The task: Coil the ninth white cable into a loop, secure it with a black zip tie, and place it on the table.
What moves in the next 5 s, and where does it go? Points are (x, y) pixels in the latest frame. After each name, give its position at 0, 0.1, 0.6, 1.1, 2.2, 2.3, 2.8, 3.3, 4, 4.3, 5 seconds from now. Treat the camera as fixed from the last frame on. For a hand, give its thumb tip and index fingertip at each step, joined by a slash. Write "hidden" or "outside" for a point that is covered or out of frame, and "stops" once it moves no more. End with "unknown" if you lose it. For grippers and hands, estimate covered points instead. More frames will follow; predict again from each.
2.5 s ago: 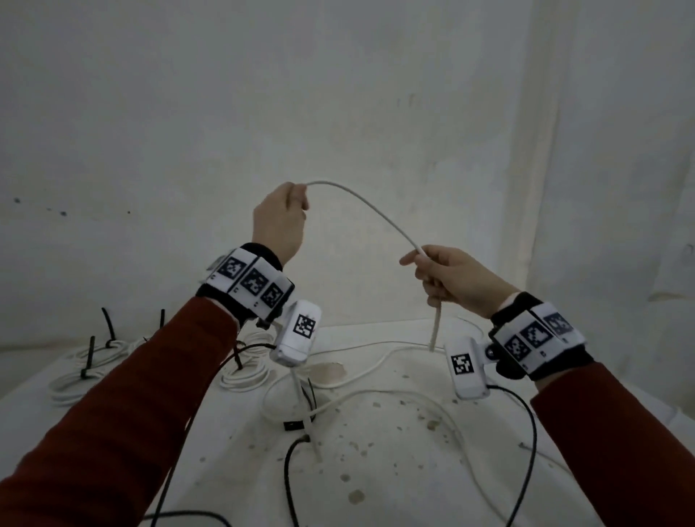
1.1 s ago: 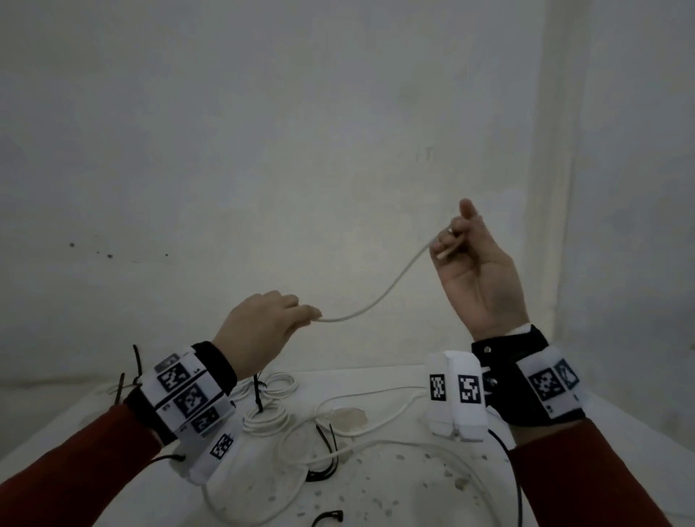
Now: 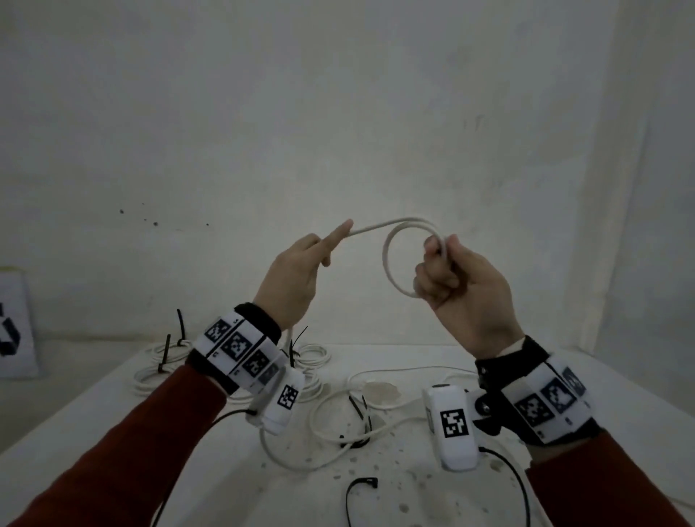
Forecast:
short white cable: (391, 223) (392, 223) (414, 207) (454, 109) (460, 226) (468, 236) (466, 278) (508, 229) (446, 274) (393, 298) (351, 339)
left hand: (313, 257)/(349, 222) (322, 273)/(348, 244) (340, 260)/(353, 274) (353, 173)/(363, 190) (385, 270)/(388, 281) (379, 273)/(381, 283) (389, 270)/(396, 279) (378, 306)/(393, 284) (348, 327)/(377, 331) (354, 305)/(363, 304) (331, 303)/(342, 333)
right hand: (448, 235)/(427, 251) (459, 232)/(441, 239) (494, 225)/(484, 224) (547, 141)/(544, 132) (438, 251)/(464, 264) (447, 271)/(485, 276) (493, 241)/(516, 283) (572, 218)/(579, 246) (429, 257)/(426, 281) (377, 305)/(383, 331) (374, 291)/(373, 343)

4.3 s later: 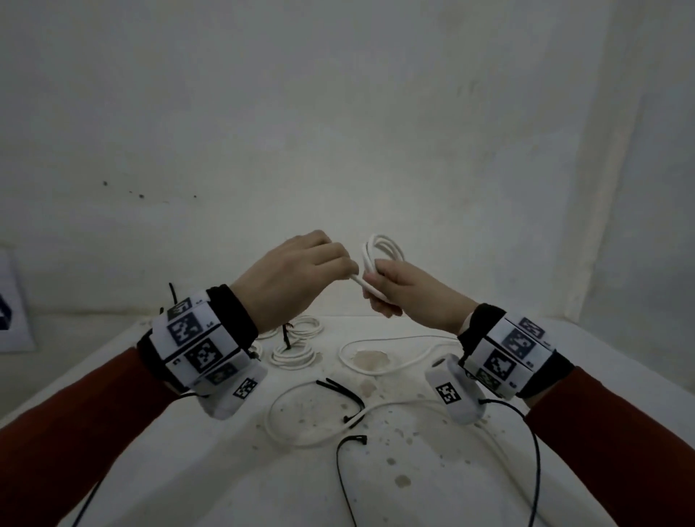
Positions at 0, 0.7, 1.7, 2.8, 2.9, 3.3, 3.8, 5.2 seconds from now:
short white cable: (380, 263) (339, 304) (289, 348) (308, 328) (314, 330) (323, 323) (326, 332) (329, 339)
black zip tie: (339, 467) (339, 467) (355, 479) (303, 302) (306, 290) (314, 284) (325, 288) (322, 296)
left hand: (342, 270)/(351, 269) (319, 269)/(330, 298) (269, 318)/(269, 336) (296, 294)/(294, 320) (302, 295)/(303, 319) (325, 301)/(313, 318) (325, 303)/(326, 323) (328, 299)/(334, 328)
right hand: (365, 271)/(371, 296) (362, 257)/(361, 307) (354, 442)/(354, 437) (322, 324)/(323, 316) (323, 315)/(324, 308) (329, 300)/(329, 292) (347, 288)/(351, 290) (334, 299)/(334, 295)

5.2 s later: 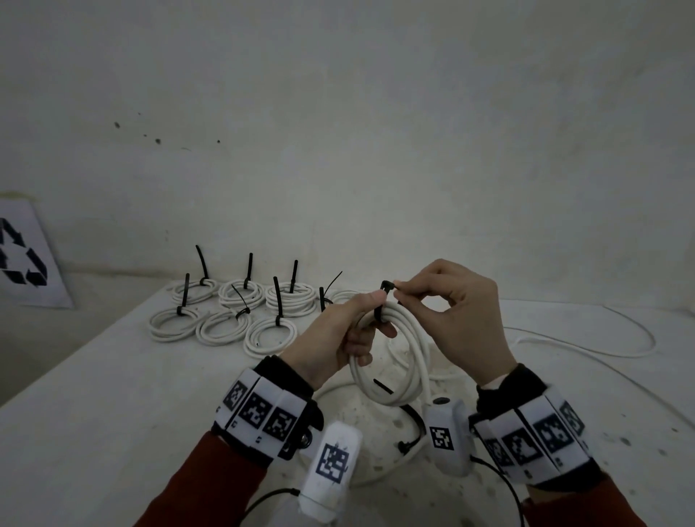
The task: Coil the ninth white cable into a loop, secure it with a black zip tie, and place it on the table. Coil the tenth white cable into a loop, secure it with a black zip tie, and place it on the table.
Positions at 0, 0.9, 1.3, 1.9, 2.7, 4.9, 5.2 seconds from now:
short white cable: (389, 353) (386, 360) (348, 316) (327, 304) (344, 312) (397, 303) (398, 313)
black zip tie: (383, 293) (386, 303) (366, 272) (335, 290) (344, 276) (396, 275) (397, 282)
left hand: (390, 294)/(396, 334) (388, 301)/(392, 338) (373, 291)/(352, 288) (328, 276)/(319, 298) (336, 269)/(337, 298) unknown
right hand: (396, 290)/(395, 286) (393, 297)/(431, 270) (400, 277)/(385, 309) (347, 318)/(345, 340) (354, 340)/(358, 342) (414, 294)/(411, 295) (412, 304)/(415, 309)

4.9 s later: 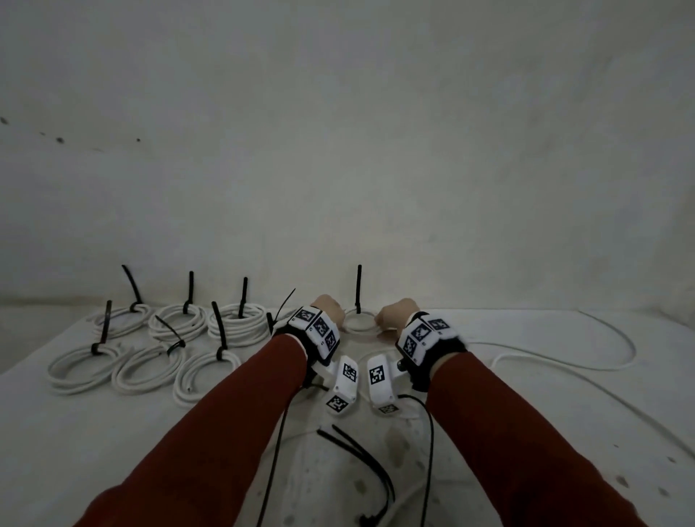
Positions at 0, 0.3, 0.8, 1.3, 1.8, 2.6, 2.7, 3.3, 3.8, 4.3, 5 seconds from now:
black zip tie: (358, 291) (360, 308) stops
long white cable: (521, 356) (521, 356) (514, 376) (467, 255) (427, 180) (433, 233) (406, 207) (355, 222) (339, 275) (297, 209) (412, 398)
right hand: (380, 312)/(377, 313) (378, 324)/(381, 330) (419, 412)/(423, 406) (509, 294)/(524, 310) (652, 302)/(676, 367) (465, 249)/(436, 252) (482, 262)/(449, 264) (569, 274)/(546, 309) (380, 283)/(384, 304) (546, 310)/(532, 351) (485, 266)/(495, 248)

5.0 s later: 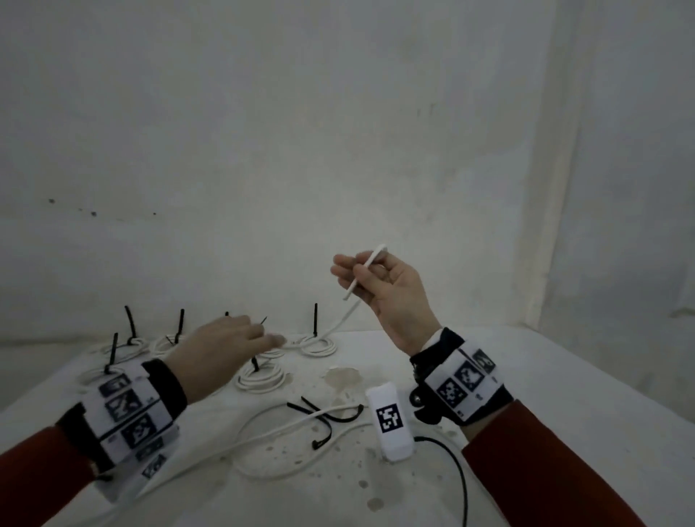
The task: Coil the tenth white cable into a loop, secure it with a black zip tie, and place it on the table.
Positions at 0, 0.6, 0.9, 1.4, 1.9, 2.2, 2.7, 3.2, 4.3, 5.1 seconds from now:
long white cable: (331, 329) (282, 307) (289, 296) (355, 216) (377, 269) (341, 296) (337, 295) (344, 300) (429, 250) (358, 289)
left hand: (229, 362)/(277, 344) (264, 306)/(283, 282) (273, 279)/(291, 275) (274, 264)/(296, 253) (290, 313)/(323, 292) (299, 302)/(316, 284) (319, 260)/(323, 292) (335, 262)/(338, 286) (336, 322)/(363, 314) (348, 256)/(345, 287)
right hand: (353, 272)/(353, 264) (295, 303)/(282, 330) (297, 311)/(294, 329) (419, 207)/(414, 218) (375, 214)/(367, 220) (344, 292)/(346, 315) (364, 244)/(354, 296) (369, 253)/(375, 285) (412, 231)/(408, 239) (392, 246)/(376, 301)

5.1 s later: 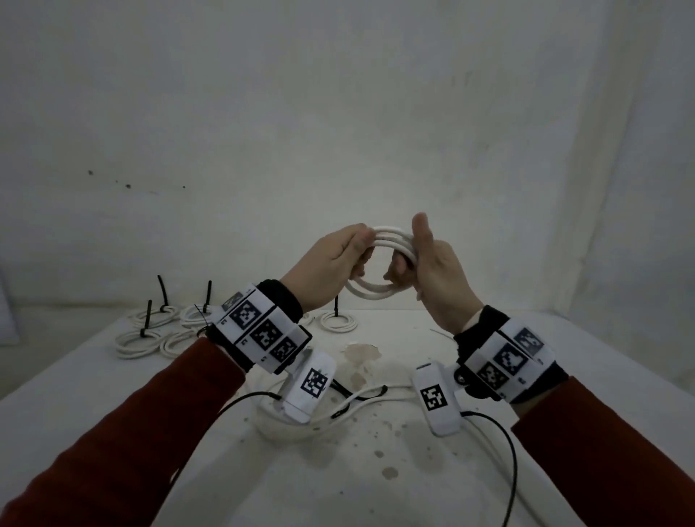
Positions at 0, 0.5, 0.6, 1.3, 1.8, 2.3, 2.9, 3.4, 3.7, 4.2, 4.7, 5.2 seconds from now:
long white cable: (381, 262) (405, 249) (429, 224) (499, 174) (437, 244) (423, 264) (462, 236) (501, 250) (495, 265) (539, 181) (499, 167) (438, 250)
left hand: (371, 228)/(367, 259) (366, 225)/(371, 254) (359, 238)/(364, 260) (399, 280)/(409, 259) (403, 272)/(395, 268) (404, 216)/(413, 252) (396, 224)/(398, 245) (371, 194)/(371, 216) (363, 191)/(362, 212) (392, 242)/(401, 252) (450, 248)/(446, 251) (418, 234)/(413, 241)
right hand: (418, 218)/(399, 274) (436, 211)/(428, 243) (469, 193)/(460, 216) (523, 136)/(508, 138) (417, 266)/(429, 280) (446, 210)/(447, 268) (506, 177)/(503, 221) (537, 200)/(541, 239) (527, 212)/(534, 254) (604, 154)/(587, 161) (463, 179)/(464, 186) (426, 237)/(458, 270)

